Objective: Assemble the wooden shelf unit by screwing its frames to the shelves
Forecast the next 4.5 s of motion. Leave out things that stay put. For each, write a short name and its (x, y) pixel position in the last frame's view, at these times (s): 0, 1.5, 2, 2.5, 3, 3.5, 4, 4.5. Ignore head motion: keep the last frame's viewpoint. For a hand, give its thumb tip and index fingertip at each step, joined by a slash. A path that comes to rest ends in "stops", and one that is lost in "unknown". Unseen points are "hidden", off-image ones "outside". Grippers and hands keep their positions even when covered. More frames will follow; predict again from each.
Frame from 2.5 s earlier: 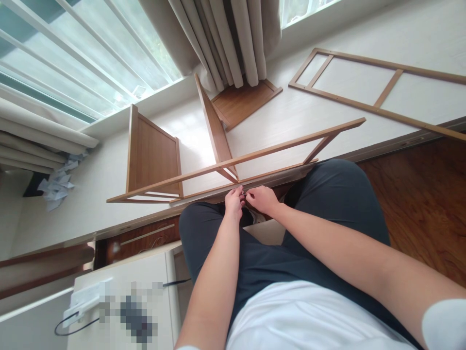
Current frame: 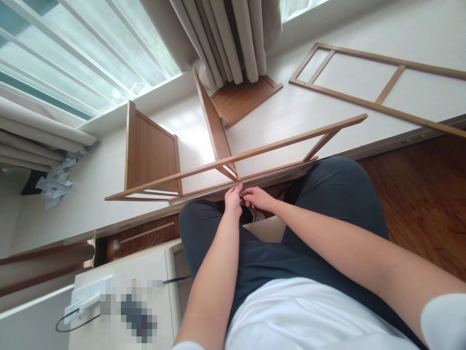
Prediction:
right hand: (245, 198)/(240, 198) (245, 194)/(241, 196) (244, 193)/(241, 195) (247, 194)/(244, 194) (245, 193)/(246, 196) (243, 196)/(248, 202) (245, 198)/(243, 198) (246, 195)/(244, 197)

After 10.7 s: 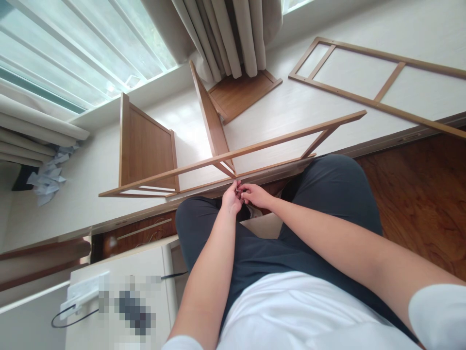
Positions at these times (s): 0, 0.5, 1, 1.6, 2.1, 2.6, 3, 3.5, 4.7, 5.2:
right hand: (242, 195)/(236, 192) (241, 190)/(243, 196) (243, 188)/(243, 193) (240, 188)/(242, 194) (240, 190)/(242, 195) (239, 200)/(241, 204) (240, 198)/(241, 201) (240, 195)/(236, 194) (241, 193)/(237, 192) (242, 191)/(239, 191)

